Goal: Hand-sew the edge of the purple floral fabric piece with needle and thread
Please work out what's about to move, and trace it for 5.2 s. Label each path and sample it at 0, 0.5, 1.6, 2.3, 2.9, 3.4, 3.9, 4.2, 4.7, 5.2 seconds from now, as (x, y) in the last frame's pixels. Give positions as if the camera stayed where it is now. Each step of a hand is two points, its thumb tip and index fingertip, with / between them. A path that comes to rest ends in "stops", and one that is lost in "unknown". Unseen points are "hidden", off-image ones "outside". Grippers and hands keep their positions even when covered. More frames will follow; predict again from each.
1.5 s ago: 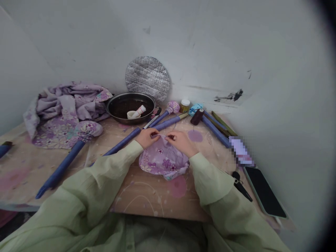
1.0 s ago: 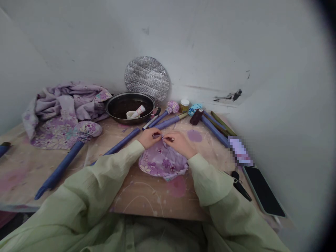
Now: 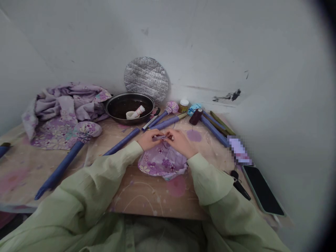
left hand: (161, 140)/(165, 138) (161, 140)/(165, 138) (165, 138)/(168, 137) (166, 137)/(169, 138) (167, 137)/(171, 136) (167, 137)/(171, 137) (167, 136)/(170, 136) (164, 134)/(167, 134) (167, 136)/(168, 136) (168, 137)/(169, 138)
right hand: (165, 139)/(163, 137) (164, 139)/(164, 139) (169, 139)/(166, 139) (169, 140)/(166, 141) (169, 140)/(171, 134) (168, 140)/(171, 135) (169, 140)/(171, 136) (169, 140)/(166, 139) (168, 141)/(164, 140) (169, 140)/(165, 141)

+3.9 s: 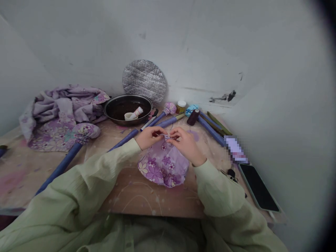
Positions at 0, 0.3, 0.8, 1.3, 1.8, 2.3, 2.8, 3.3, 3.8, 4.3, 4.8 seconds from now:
small purple floral fabric piece: (164, 164) (164, 163) (163, 164) (163, 164) (163, 164) (163, 165) (163, 164) (165, 158) (167, 162) (169, 155) (169, 155)
left hand: (164, 137)/(167, 136) (162, 135)/(165, 135) (164, 136)/(166, 136) (165, 138)/(167, 138) (168, 138)/(168, 137) (168, 138)/(168, 138) (166, 139)/(168, 139) (169, 138)/(172, 139) (177, 143)/(177, 141) (176, 136)/(177, 135) (175, 137)/(175, 136)
right hand: (167, 140)/(168, 136) (166, 140)/(164, 139) (166, 141)/(162, 141) (167, 140)/(163, 141) (167, 140)/(167, 134) (167, 140)/(169, 135) (167, 140)/(166, 137) (174, 142)/(175, 144) (176, 140)/(177, 141) (176, 135)/(177, 137) (176, 137)/(176, 136)

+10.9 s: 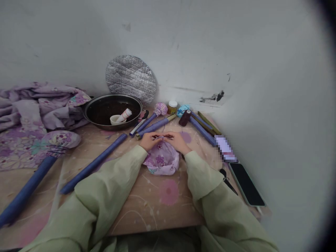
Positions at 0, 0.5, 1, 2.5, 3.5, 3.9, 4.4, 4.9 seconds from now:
sewing needle with dark thread: hidden hidden hidden (205, 135) (165, 134) stops
left hand: (163, 138)/(163, 134) (165, 140)/(165, 140) (164, 142)/(165, 142) (165, 140)/(166, 141) (160, 131)/(161, 130) (160, 132)/(161, 131) stops
right hand: (161, 138)/(160, 134) (166, 141)/(165, 141) (191, 110)/(192, 107) (212, 130)/(211, 136) (166, 137)/(165, 141) stops

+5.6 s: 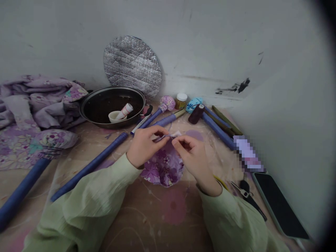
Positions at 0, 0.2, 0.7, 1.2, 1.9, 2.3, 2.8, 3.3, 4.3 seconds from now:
small purple floral fabric piece: (163, 163) (163, 164) (164, 164) (164, 165) (165, 165) (165, 164) (167, 160) (166, 151) (167, 160)
sewing needle with dark thread: (171, 138) (172, 138) (172, 138) (172, 138) (173, 138) (172, 138) (176, 139) (175, 141) (176, 144)
left hand: (168, 136)/(169, 136) (169, 137)/(170, 137) (170, 137)/(171, 137) (171, 137)/(171, 137) (172, 138)/(173, 138) (170, 136)/(170, 135) (169, 143)/(176, 141) (167, 148)/(175, 144) (174, 143)/(176, 143)
right hand: (173, 140)/(173, 146) (174, 141)/(173, 146) (174, 140)/(173, 145) (174, 140)/(172, 144) (174, 141)/(172, 144) (172, 140)/(170, 141) (176, 142)/(172, 143) (175, 147)/(172, 146) (179, 147)/(176, 149)

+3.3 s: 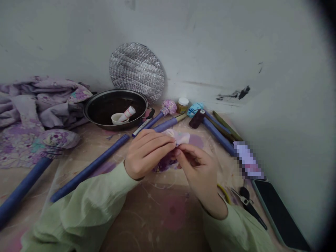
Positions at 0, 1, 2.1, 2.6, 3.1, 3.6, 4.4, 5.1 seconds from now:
small purple floral fabric piece: (168, 155) (168, 164) (173, 178) (172, 182) (172, 181) (171, 179) (190, 179) (194, 209)
sewing needle with dark thread: (176, 146) (178, 148) (198, 131) (216, 119) (213, 123) (210, 151) (242, 188) (288, 222)
left hand: (169, 152)/(177, 148) (176, 148)/(178, 148) (181, 164)/(182, 165) (180, 165)/(182, 166) (180, 166)/(181, 169) (181, 161)/(178, 150) (204, 168)/(201, 161) (214, 193)/(213, 185)
right hand: (177, 152)/(173, 151) (180, 151)/(177, 154) (200, 123)/(200, 133) (234, 112)/(238, 110) (228, 112)/(230, 118) (205, 152)/(202, 158) (230, 188)/(230, 188) (269, 215)/(267, 221)

